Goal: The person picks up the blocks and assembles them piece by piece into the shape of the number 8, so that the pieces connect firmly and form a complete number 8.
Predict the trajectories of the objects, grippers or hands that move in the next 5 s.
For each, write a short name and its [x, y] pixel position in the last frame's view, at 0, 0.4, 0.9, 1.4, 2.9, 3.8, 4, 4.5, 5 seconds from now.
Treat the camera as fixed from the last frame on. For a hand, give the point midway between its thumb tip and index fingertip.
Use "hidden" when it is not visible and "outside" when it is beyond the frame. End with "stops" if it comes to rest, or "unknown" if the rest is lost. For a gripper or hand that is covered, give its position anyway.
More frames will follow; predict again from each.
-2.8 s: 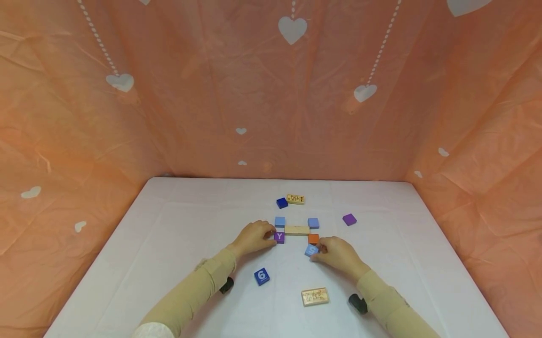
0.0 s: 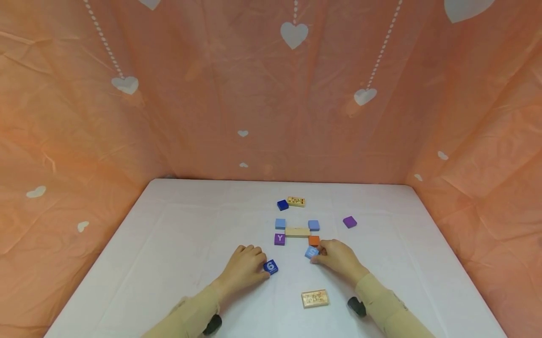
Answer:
dark blue square tile with white G: [271, 268] [278, 256] [284, 252] stops
left hand: [264, 270] [272, 260] [279, 256] stops
right hand: [311, 259] [311, 259] [311, 259] [311, 258] [312, 252] [343, 221] [348, 218] stops

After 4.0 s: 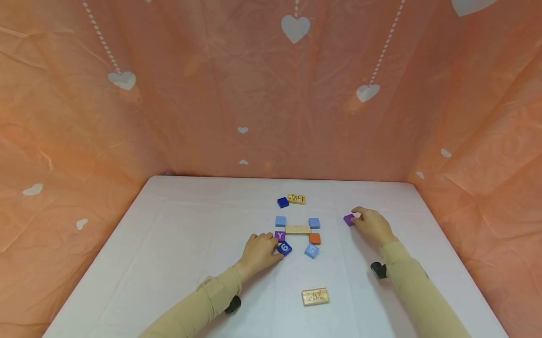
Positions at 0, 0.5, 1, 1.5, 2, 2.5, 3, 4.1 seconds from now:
plain purple square tile: [350, 220] [350, 220] [349, 218] [346, 216] [331, 212] [326, 209] [324, 210] [311, 212]
right hand: [349, 217] [350, 216] [348, 217] [344, 214] [330, 211] [325, 208] [323, 209] [309, 210]

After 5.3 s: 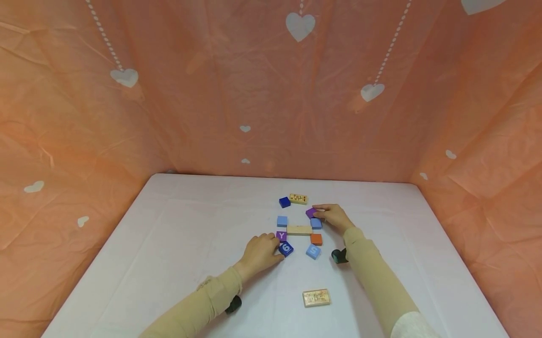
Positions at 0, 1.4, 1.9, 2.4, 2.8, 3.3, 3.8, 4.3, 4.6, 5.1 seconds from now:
left hand: [278, 254] [277, 222] [279, 202] [279, 199] [279, 199] [280, 204] [280, 210] stops

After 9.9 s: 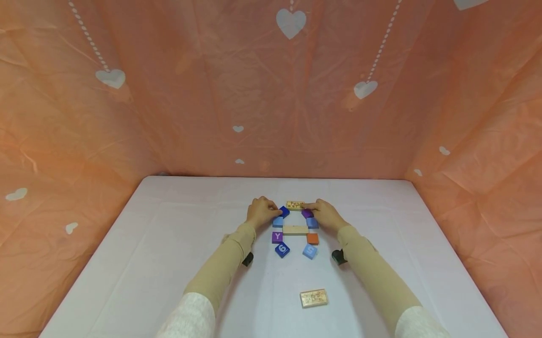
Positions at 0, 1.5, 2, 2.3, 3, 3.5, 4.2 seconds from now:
wooden domino with faint brown print: [314, 299] [314, 299] [314, 299] [314, 299] [311, 290] [304, 277] [297, 264]
right hand: [304, 208] [310, 256] [314, 288] [314, 294] [312, 290] [306, 279] [299, 267]

